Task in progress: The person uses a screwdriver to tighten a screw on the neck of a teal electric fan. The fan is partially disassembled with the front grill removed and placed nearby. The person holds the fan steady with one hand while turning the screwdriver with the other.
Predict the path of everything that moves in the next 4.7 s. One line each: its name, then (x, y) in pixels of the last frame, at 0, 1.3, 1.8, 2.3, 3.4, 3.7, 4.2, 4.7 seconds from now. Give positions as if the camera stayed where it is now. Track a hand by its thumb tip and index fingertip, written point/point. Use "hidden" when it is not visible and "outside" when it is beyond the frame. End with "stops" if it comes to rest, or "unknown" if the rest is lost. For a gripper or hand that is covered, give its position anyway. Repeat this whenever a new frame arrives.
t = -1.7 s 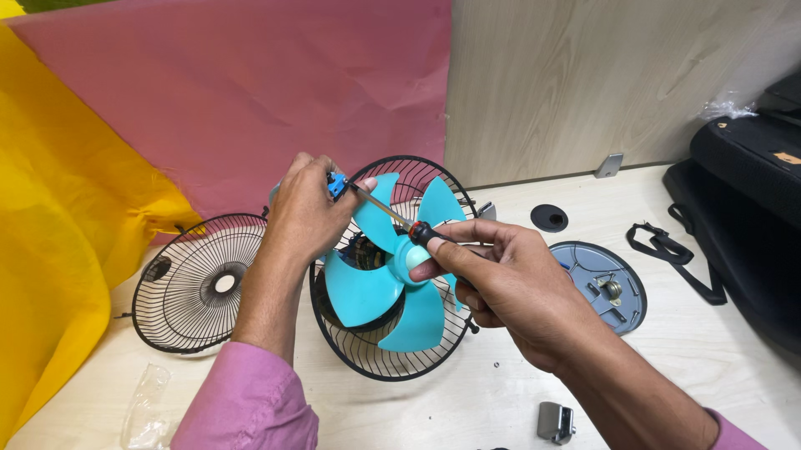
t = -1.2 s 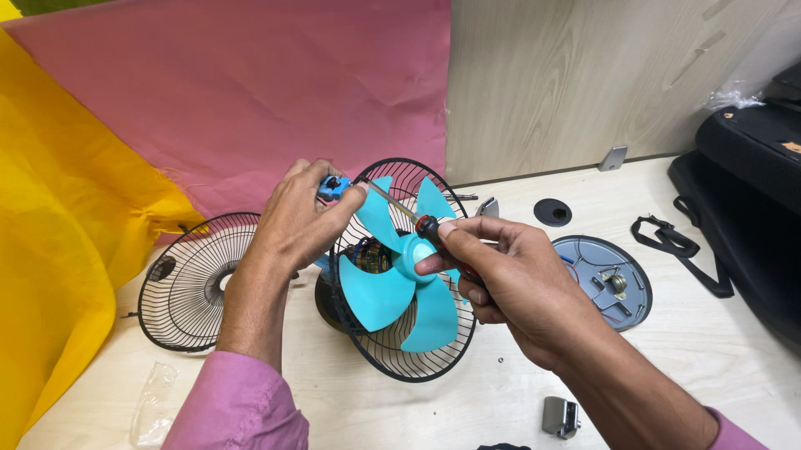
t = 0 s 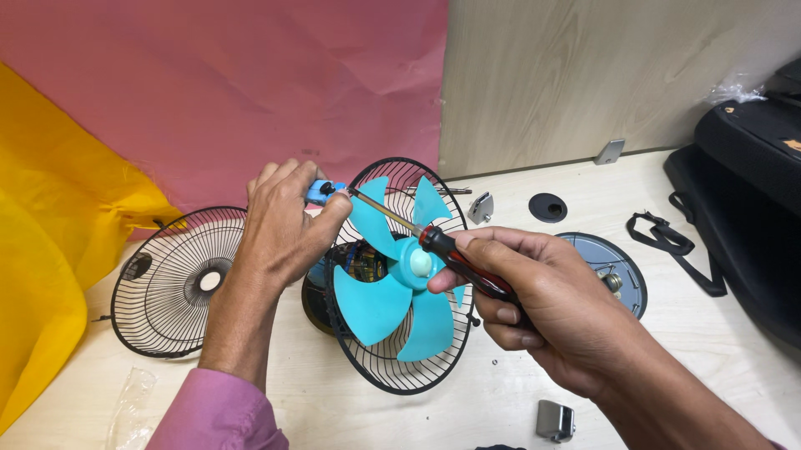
red and black screwdriver: (438, 243) (455, 231) (457, 192) (474, 204) (467, 206) (473, 217) (470, 200) (482, 206)
teal-bladed electric fan: (388, 273) (379, 276) (380, 278) (378, 288) (382, 292) (385, 298) (389, 298) (395, 300)
left hand: (345, 204)/(323, 202) (346, 207)/(344, 184) (349, 210)/(352, 190) (341, 215)/(346, 197) (338, 215)/(349, 201) (334, 216)/(343, 201) (345, 218)/(358, 203) (351, 218)/(362, 205)
right hand: (472, 240)/(447, 264) (490, 183)/(447, 256) (482, 194)/(492, 182) (520, 195)/(531, 225) (496, 193)/(515, 169) (504, 173)/(484, 239) (498, 225)/(500, 183) (513, 212)/(527, 204)

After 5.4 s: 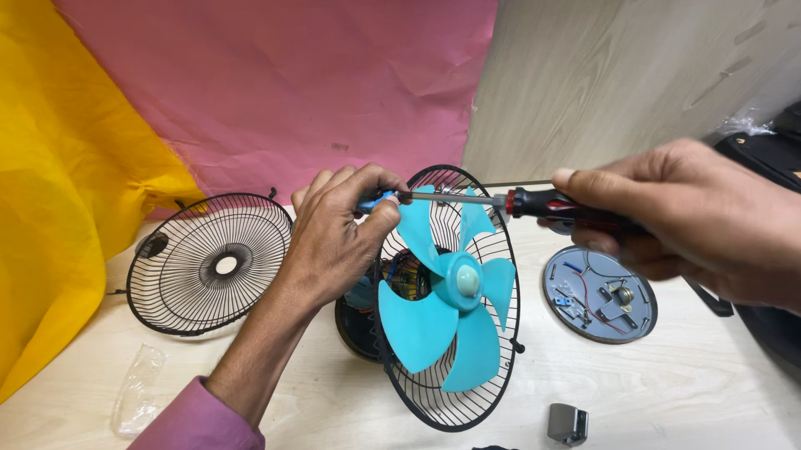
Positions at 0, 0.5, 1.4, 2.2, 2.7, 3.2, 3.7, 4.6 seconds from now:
red and black screwdriver: (527, 202) (530, 199) (535, 190) (532, 209) (535, 212) (534, 204) (538, 222) (539, 212)
left hand: (393, 209)/(402, 202) (395, 203)/(400, 192) (402, 208)/(407, 197) (402, 208)/(409, 186) (402, 209)/(396, 197) stops
right hand: (578, 190)/(573, 227) (599, 145)/(570, 216) (603, 124)/(577, 169) (549, 234)/(531, 179) (550, 188)/(549, 251) (552, 231)/(554, 183) (560, 195)/(540, 264) (561, 184)/(550, 256)

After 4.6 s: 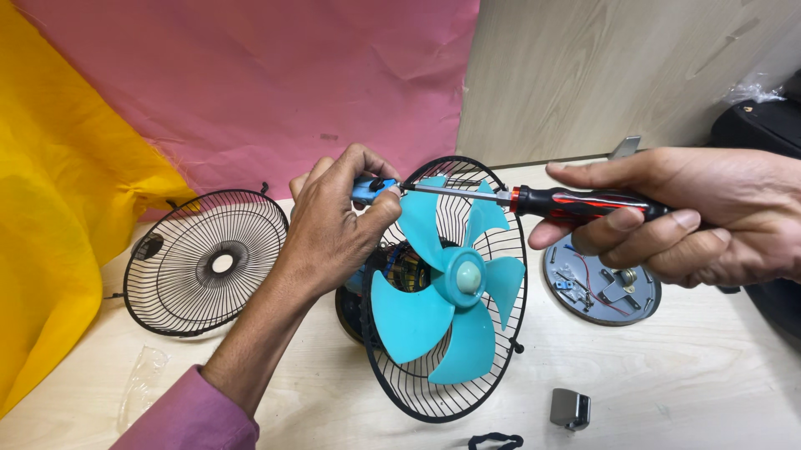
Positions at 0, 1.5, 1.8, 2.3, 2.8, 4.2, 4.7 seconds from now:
red and black screwdriver: (533, 201) (528, 197) (525, 196) (527, 211) (522, 183) (521, 200) (522, 218)
left hand: (396, 197)/(389, 187) (386, 200)/(361, 217) (385, 197)/(367, 210) (382, 201)/(372, 212) (381, 194)/(369, 207) (389, 209)/(364, 197) (384, 205)/(351, 215)
right hand: (555, 170)/(545, 247) (561, 173)/(553, 202) (557, 224)/(547, 188) (563, 180)/(537, 253) (547, 212)/(528, 168) (550, 209)/(546, 218) (556, 197)/(551, 257)

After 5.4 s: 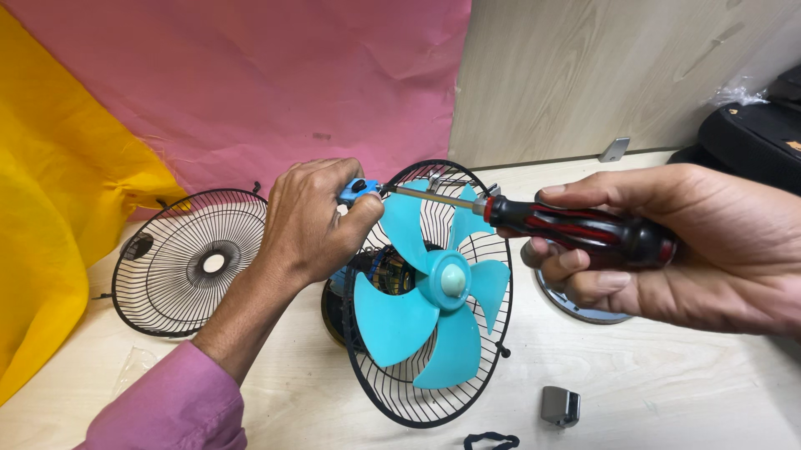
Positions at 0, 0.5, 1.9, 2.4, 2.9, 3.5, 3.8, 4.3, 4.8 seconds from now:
red and black screwdriver: (511, 215) (506, 201) (507, 155) (513, 196) (513, 171) (517, 188) (516, 173) (523, 202) (530, 187)
left hand: (372, 203)/(352, 210) (365, 195)/(345, 211) (366, 182)/(350, 199) (368, 187)/(345, 202) (357, 179)/(329, 201) (367, 182)/(354, 204) (370, 179)/(352, 200) (377, 179)/(358, 202) (378, 182)/(362, 205)
right hand: (564, 192)/(550, 236) (535, 176)/(521, 227) (537, 186)/(514, 141) (538, 163)/(538, 233) (535, 130)/(547, 204) (530, 165)/(532, 230) (524, 192)/(545, 177) (555, 171)/(554, 218) (549, 165)/(550, 229)

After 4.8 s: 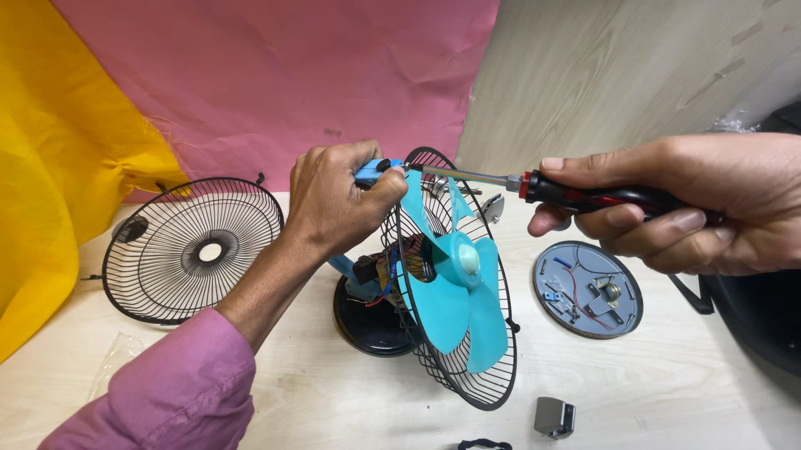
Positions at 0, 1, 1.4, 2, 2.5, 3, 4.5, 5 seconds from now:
red and black screwdriver: (542, 189) (547, 177) (548, 156) (548, 174) (549, 144) (549, 186) (549, 163) (458, 144)
right hand: (563, 167)/(560, 231) (567, 145)/(556, 215) (559, 192)/(542, 138) (579, 122)/(552, 203) (577, 175)/(554, 125) (577, 137)/(548, 226) (555, 190)/(557, 155) (433, 156)/(440, 189)

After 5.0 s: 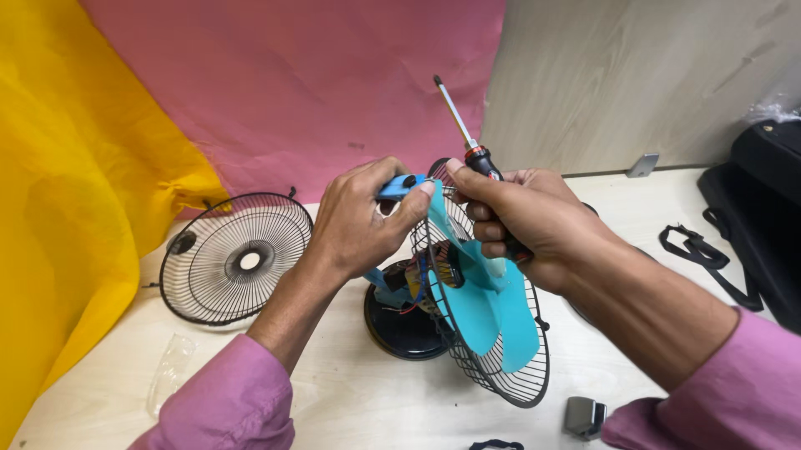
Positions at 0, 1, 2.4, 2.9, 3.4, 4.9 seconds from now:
red and black screwdriver: (477, 157) (455, 145) (551, 215) (554, 218) (554, 209) (570, 179)
right hand: (453, 169)/(462, 200) (431, 177)/(446, 202) (567, 214)/(571, 221) (579, 218)/(579, 229) (582, 220)/(576, 215) (604, 169)/(619, 212)

